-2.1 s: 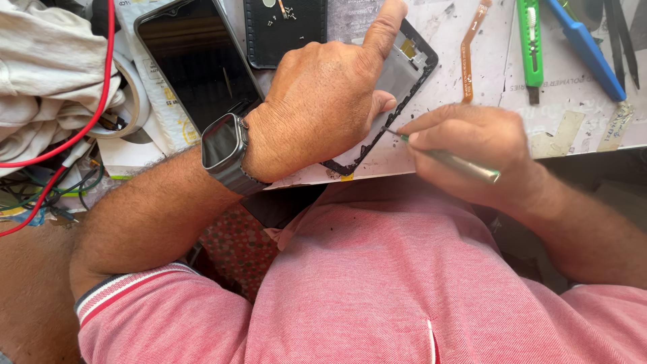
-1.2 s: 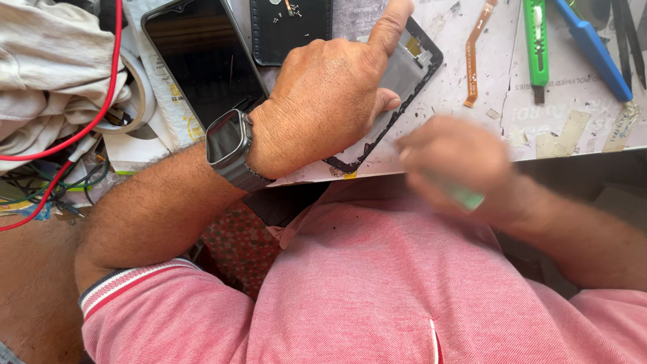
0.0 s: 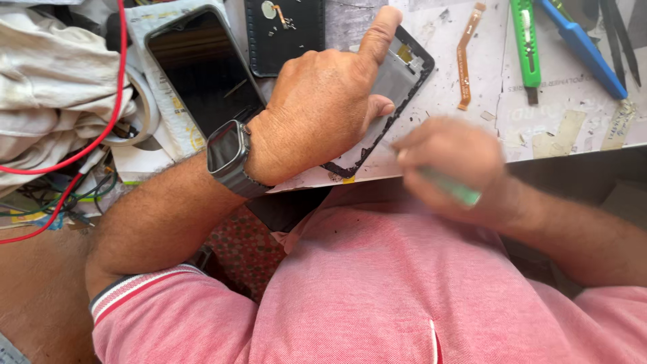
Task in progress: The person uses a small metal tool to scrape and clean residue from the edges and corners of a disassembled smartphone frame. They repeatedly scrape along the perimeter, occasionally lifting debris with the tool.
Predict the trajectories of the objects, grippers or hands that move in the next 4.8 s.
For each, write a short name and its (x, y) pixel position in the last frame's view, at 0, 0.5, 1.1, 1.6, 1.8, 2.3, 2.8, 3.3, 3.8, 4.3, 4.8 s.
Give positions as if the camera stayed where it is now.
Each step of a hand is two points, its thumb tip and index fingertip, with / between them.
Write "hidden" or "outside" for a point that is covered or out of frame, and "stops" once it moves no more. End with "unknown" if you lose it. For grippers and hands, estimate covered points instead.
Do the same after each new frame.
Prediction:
green-handled screwdriver: (440, 179) (426, 188) (449, 168) (452, 168) (452, 171) (466, 139) (466, 150) (444, 169) (471, 140) (478, 134) (461, 151)
right hand: (404, 162)/(408, 157) (404, 175)/(409, 165) (411, 156)/(413, 152) (415, 146)/(420, 144) (415, 155)/(416, 149) (426, 131)/(435, 126) (429, 135)/(435, 132) (418, 146)/(426, 145) (425, 125)/(434, 125) (435, 123)/(446, 120) (431, 130)/(441, 124)

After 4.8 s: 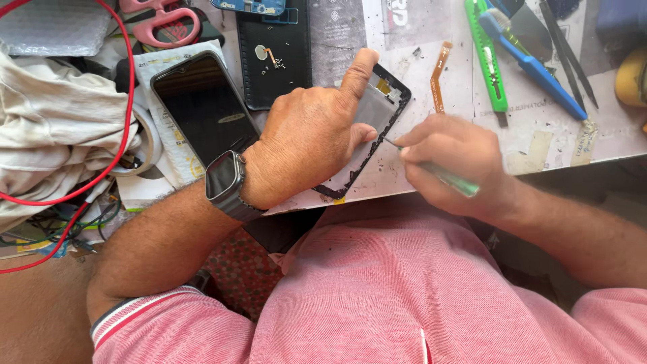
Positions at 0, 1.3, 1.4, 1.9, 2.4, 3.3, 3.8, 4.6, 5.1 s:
green-handled screwdriver: (435, 170) (405, 209) (420, 191) (419, 202) (413, 203) (432, 183) (420, 196) (421, 194) (439, 159)
right hand: (408, 152)/(415, 147) (381, 195)/(386, 190) (388, 173)/(391, 170) (388, 189)/(388, 181) (388, 184)/(393, 180) (398, 173)/(402, 173) (396, 176)/(398, 171) (397, 176)/(402, 174) (402, 152)/(408, 149)

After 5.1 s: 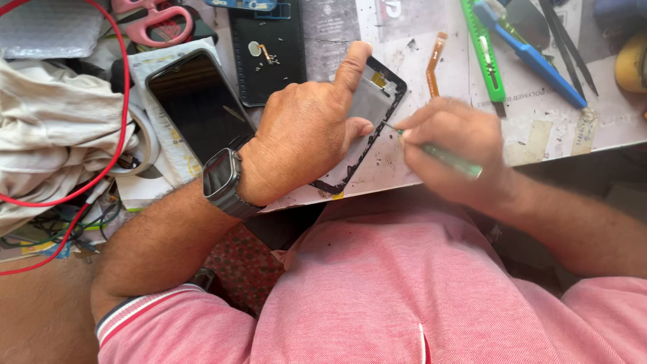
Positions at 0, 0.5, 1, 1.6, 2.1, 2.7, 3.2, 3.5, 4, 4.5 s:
green-handled screwdriver: (438, 153) (446, 170) (382, 164) (375, 163) (423, 202) (459, 137) (464, 106) (453, 99) stops
left hand: (366, 131)/(355, 42) (366, 129)/(357, 35) (363, 128)/(354, 33) (363, 128)/(353, 34) (363, 128)/(349, 36) (364, 129)/(348, 39) (366, 126)/(354, 37) (362, 126)/(349, 33) stops
right hand: (402, 147)/(407, 143) (410, 143)/(409, 133) (373, 150)/(369, 144) (381, 150)/(378, 144) (405, 180)/(432, 188) (470, 139)/(462, 125) (455, 120)/(469, 91) (391, 150)/(391, 138) (553, 82)/(558, 78) (593, 55)/(585, 26)

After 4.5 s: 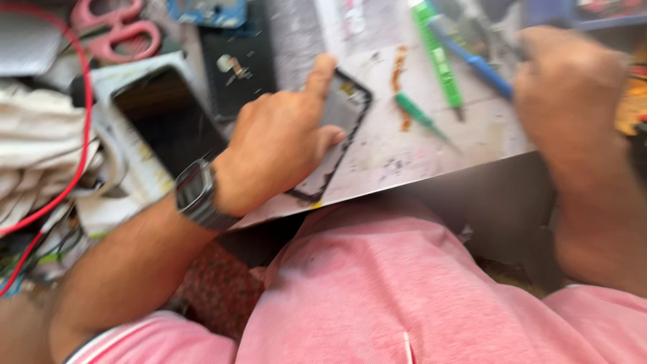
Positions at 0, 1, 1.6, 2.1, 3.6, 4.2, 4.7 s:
thin metal scraping tool: hidden (427, 140) (442, 121) (445, 132) (378, 160) (351, 171) (406, 209)
left hand: (339, 137)/(321, 53) (336, 143)/(324, 61) (344, 140)/(328, 53) (347, 140)/(331, 56) (341, 140)/(327, 54) (330, 128)/(323, 56) (331, 124)/(322, 53)
right hand: (539, 72)/(530, 48) (397, 128)/(404, 121) (403, 111)/(416, 109) (404, 120)/(418, 117) (351, 150)/(355, 140) (354, 155)/(356, 151) (387, 183)/(401, 184)

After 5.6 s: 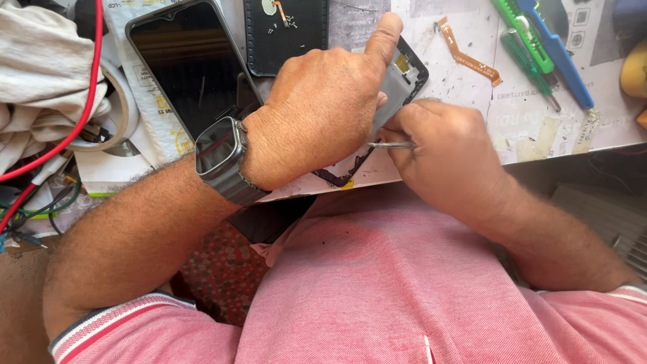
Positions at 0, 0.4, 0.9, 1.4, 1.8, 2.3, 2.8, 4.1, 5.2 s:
thin metal scraping tool: (406, 145) (399, 142) (402, 158) (390, 147) (441, 210) (431, 101) (432, 105) (488, 133) (496, 123)
left hand: (377, 101)/(387, 11) (375, 102)/(383, 14) (377, 100)/(383, 9) (376, 97)/(382, 9) (376, 96)/(380, 7) (375, 99)/(380, 7) (374, 100)/(379, 9) (389, 108)/(385, 9) (388, 109)/(384, 7)
right hand: (388, 137)/(392, 132) (387, 134)/(397, 126) (395, 141)/(390, 132) (399, 130)/(405, 119) (420, 197)/(427, 191) (397, 113)/(412, 95) (402, 111)/(414, 94) (445, 121)/(464, 113) (441, 122)/(459, 117)

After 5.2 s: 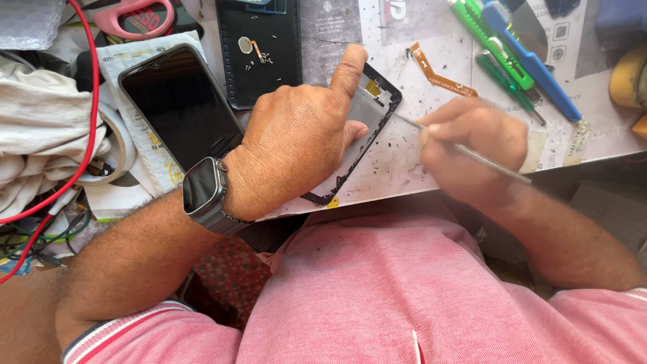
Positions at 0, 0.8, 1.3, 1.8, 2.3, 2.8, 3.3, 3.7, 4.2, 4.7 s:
thin metal scraping tool: (462, 149) (456, 155) (439, 177) (455, 157) (442, 178) (409, 142) (448, 147) (496, 136) (496, 136) hidden
right hand: (415, 145)/(430, 141) (417, 137)/(432, 136) (411, 147)/(426, 146) (408, 152)/(420, 152) (408, 145)/(419, 147) (381, 143)/(392, 118) (450, 148)/(452, 135) (380, 140)/(380, 124) (392, 146)/(381, 128) (390, 140)/(380, 129)

